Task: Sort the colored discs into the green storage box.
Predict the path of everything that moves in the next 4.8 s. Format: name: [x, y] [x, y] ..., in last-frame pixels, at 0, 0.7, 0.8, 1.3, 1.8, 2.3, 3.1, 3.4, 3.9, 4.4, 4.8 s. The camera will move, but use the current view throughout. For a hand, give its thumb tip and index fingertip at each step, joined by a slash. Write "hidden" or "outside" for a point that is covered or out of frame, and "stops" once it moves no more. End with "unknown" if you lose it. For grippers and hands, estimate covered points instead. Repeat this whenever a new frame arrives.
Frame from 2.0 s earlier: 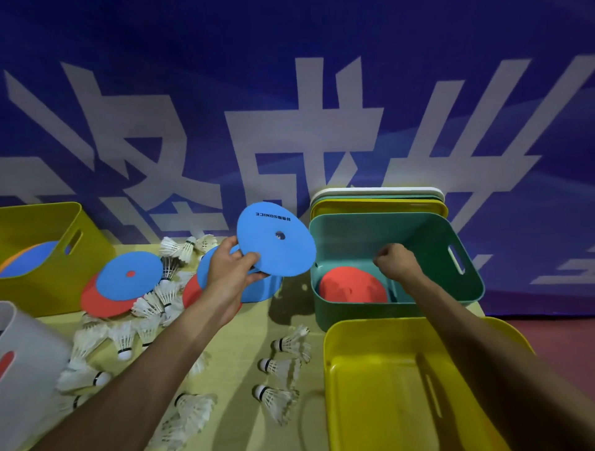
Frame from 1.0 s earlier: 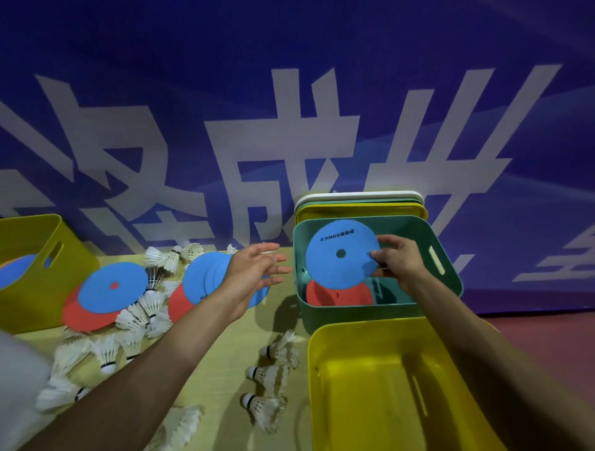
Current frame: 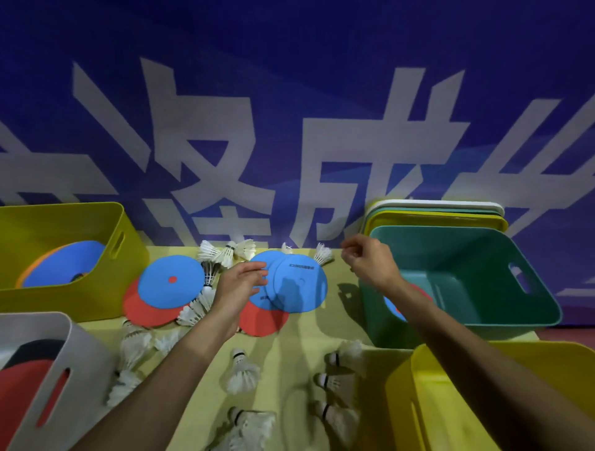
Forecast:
blue disc: [300, 284] [300, 284] [300, 284] [304, 289] [310, 286] [308, 263] [399, 222] [444, 258] [433, 307] stops
blue disc: [271, 281] [271, 281] [271, 281] [271, 281] [283, 273] [281, 288] [308, 255] [332, 249] [356, 257] [391, 257] [422, 250]
left hand: [259, 276]/[265, 267] [255, 279]/[262, 273] [260, 276]/[266, 269] [270, 277]/[269, 264] [276, 278]/[276, 269] [266, 281]/[267, 276] [289, 260]/[281, 249] [322, 266]/[313, 253] [348, 270]/[336, 253] [382, 274]/[373, 254] [385, 271]/[380, 257]
right hand: [349, 251]/[341, 247] [312, 282]/[317, 277] [314, 283]/[321, 277] [306, 282]/[326, 270] [333, 284]/[335, 275] [325, 254]/[326, 247] [431, 213]/[426, 205] [462, 242]/[457, 235] [438, 276]/[437, 279] [428, 252]/[416, 256] [460, 257]/[455, 245]

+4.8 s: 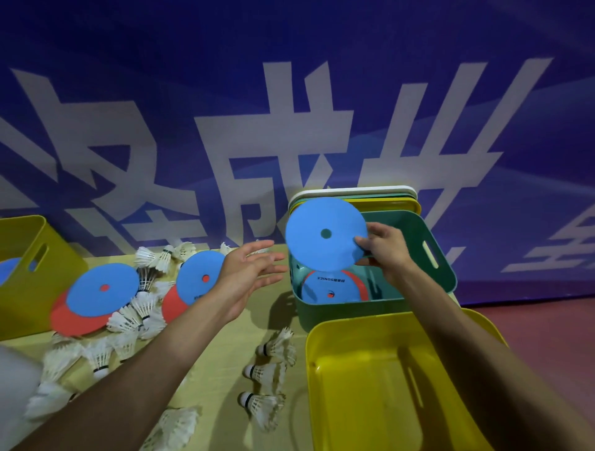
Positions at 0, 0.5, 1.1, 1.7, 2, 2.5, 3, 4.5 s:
blue disc: [326, 234] [330, 281] stops
blue disc: [202, 277] [202, 277] [202, 277] [202, 277] [210, 280] [213, 280] [231, 273] [273, 225]
red disc: [174, 305] [174, 305] [174, 305] [174, 305] [174, 305] [174, 305] [193, 298] [209, 256]
left hand: [275, 255]/[274, 243] [258, 266]/[261, 254] [227, 271]/[234, 262] [146, 289]/[151, 280] [136, 295]/[142, 284] [147, 295]/[152, 285] [169, 294]/[178, 287] [185, 264]/[186, 258]
right hand: [356, 237]/[355, 227] [350, 266]/[359, 261] [314, 240]/[306, 237] [217, 265]/[218, 258] [219, 274]/[230, 258] [227, 271]/[229, 266] [240, 252]/[239, 252] [298, 212]/[293, 207]

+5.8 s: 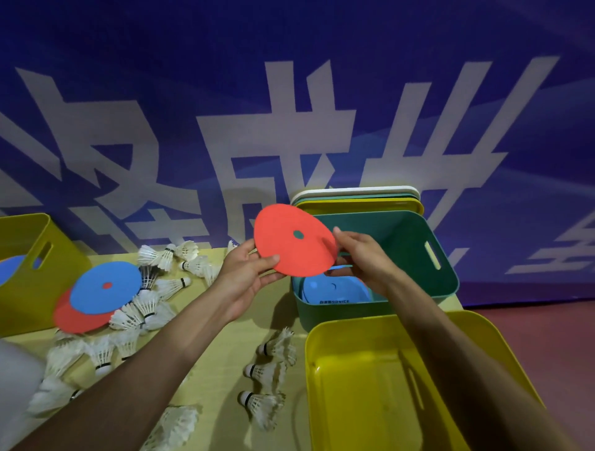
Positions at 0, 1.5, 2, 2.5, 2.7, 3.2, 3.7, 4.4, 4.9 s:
red disc: [296, 240] [337, 285] stops
blue disc: [107, 286] [107, 286] [107, 286] [107, 286] [106, 286] [105, 283] [125, 266] [125, 258] [164, 238]
red disc: [78, 316] [78, 316] [78, 316] [78, 316] [78, 316] [78, 315] [97, 291] [82, 270] [110, 261]
left hand: [281, 257]/[276, 236] [181, 276]/[188, 267] [54, 313]/[62, 305] [43, 338]/[50, 331] [50, 337]/[54, 329] [68, 330]/[65, 322] [76, 305]/[73, 305] [45, 279]/[51, 277] [85, 279]/[83, 260]
right hand: [331, 233]/[325, 241] [286, 243]/[279, 238] [154, 269]/[151, 268] [115, 295]/[125, 289] [121, 290]/[144, 281] [120, 284]/[134, 276] [144, 257]/[147, 253] [155, 245]/[155, 246] [197, 219]/[198, 217]

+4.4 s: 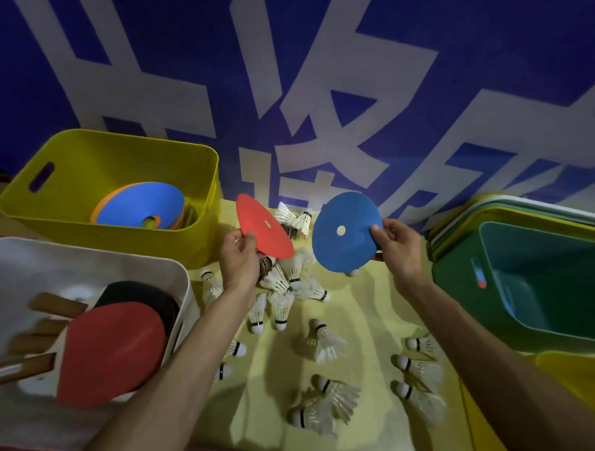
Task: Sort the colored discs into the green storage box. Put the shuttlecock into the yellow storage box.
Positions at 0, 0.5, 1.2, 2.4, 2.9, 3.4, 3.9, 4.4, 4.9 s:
blue disc: [346, 232] [411, 224] [545, 271] [487, 281] stops
red disc: [266, 226] [327, 230] [467, 249] [557, 264] [509, 284] [499, 299] stops
left hand: [249, 231]/[251, 229] [327, 250]/[322, 227] [490, 268]/[474, 244] [560, 285]/[551, 269] [537, 278]/[527, 264] [520, 294]/[518, 282] [425, 307]/[427, 297] [335, 329]/[341, 320] [333, 343]/[332, 326]
right hand: [374, 224]/[370, 225] [453, 213]/[442, 208] [583, 263]/[568, 257] outside [563, 290]/[553, 279] [563, 272]/[547, 263] [477, 274]/[462, 265] [417, 305]/[403, 301] [435, 345]/[429, 344]

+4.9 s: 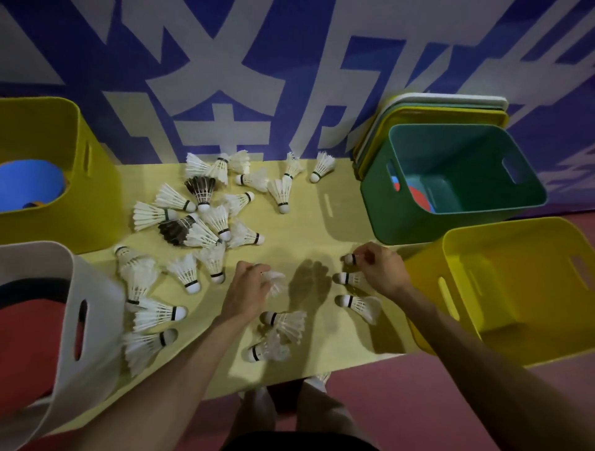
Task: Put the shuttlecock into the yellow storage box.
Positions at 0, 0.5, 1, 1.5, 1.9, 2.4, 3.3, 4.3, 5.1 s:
white shuttlecock: [271, 282] [271, 263] [266, 226] [278, 203] [334, 208] [433, 245] [447, 272] stops
white shuttlecock: [356, 259] [363, 255] [337, 246] [332, 211] [390, 206] [457, 252] [473, 297] stops
white shuttlecock: [267, 351] [267, 351] [267, 351] [267, 351] [267, 351] [267, 351] [267, 351] [266, 341] [259, 327]
white shuttlecock: [285, 324] [285, 324] [285, 324] [285, 324] [285, 324] [285, 324] [285, 324] [281, 317] [278, 289]
left hand: [271, 279]/[268, 264] [260, 252]/[258, 248] [253, 218]/[251, 216] [259, 200]/[263, 196] [335, 207]/[337, 207] [481, 249]/[475, 243] [429, 276]/[445, 264] [281, 360]/[268, 329] [268, 348]/[259, 314]
right hand: [361, 253]/[357, 254] [378, 257]/[386, 244] [357, 239]/[355, 237] [355, 202]/[350, 193] [428, 196]/[420, 183] [505, 244]/[498, 236] [472, 245]/[462, 237] [293, 326]/[298, 314] [293, 303]/[289, 289]

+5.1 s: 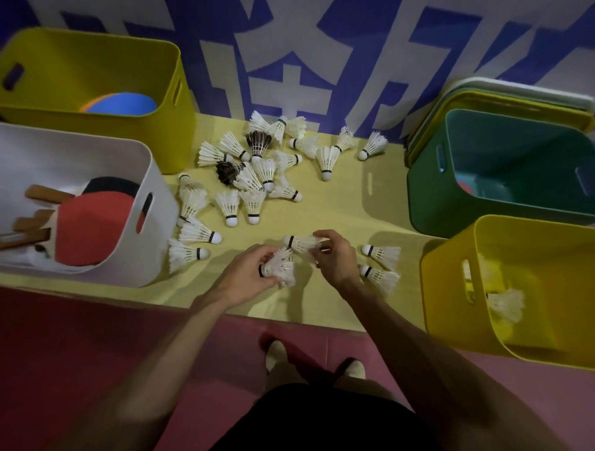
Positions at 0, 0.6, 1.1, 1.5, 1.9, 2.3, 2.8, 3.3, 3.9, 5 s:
white shuttlecock: [278, 268] [407, 215] [496, 264] [486, 318] stops
white shuttlecock: [303, 245] [437, 191] [511, 266] [499, 276] stops
white shuttlecock: [381, 255] [381, 255] [381, 255] [381, 255] [381, 255] [381, 255] [381, 255] [380, 256] [361, 245] [514, 222]
white shuttlecock: [379, 278] [379, 278] [379, 278] [379, 278] [379, 278] [379, 278] [379, 278] [379, 284] [316, 258] [530, 221]
left hand: [281, 279]/[280, 249] [437, 232]/[421, 200] [554, 290]/[531, 241] [537, 287]/[524, 250] [479, 246]/[490, 230] [388, 256]/[403, 249] [368, 281]/[372, 271] [370, 283]/[374, 269] [313, 267]/[307, 256] [534, 241]/[521, 216]
right hand: [312, 250]/[312, 238] [498, 189]/[503, 170] [582, 261]/[571, 253] [575, 269]/[563, 260] [545, 242]/[533, 234] [469, 222]/[459, 214] [410, 235]/[413, 224] [401, 265]/[403, 249] [364, 244]/[366, 240] [566, 218]/[574, 209]

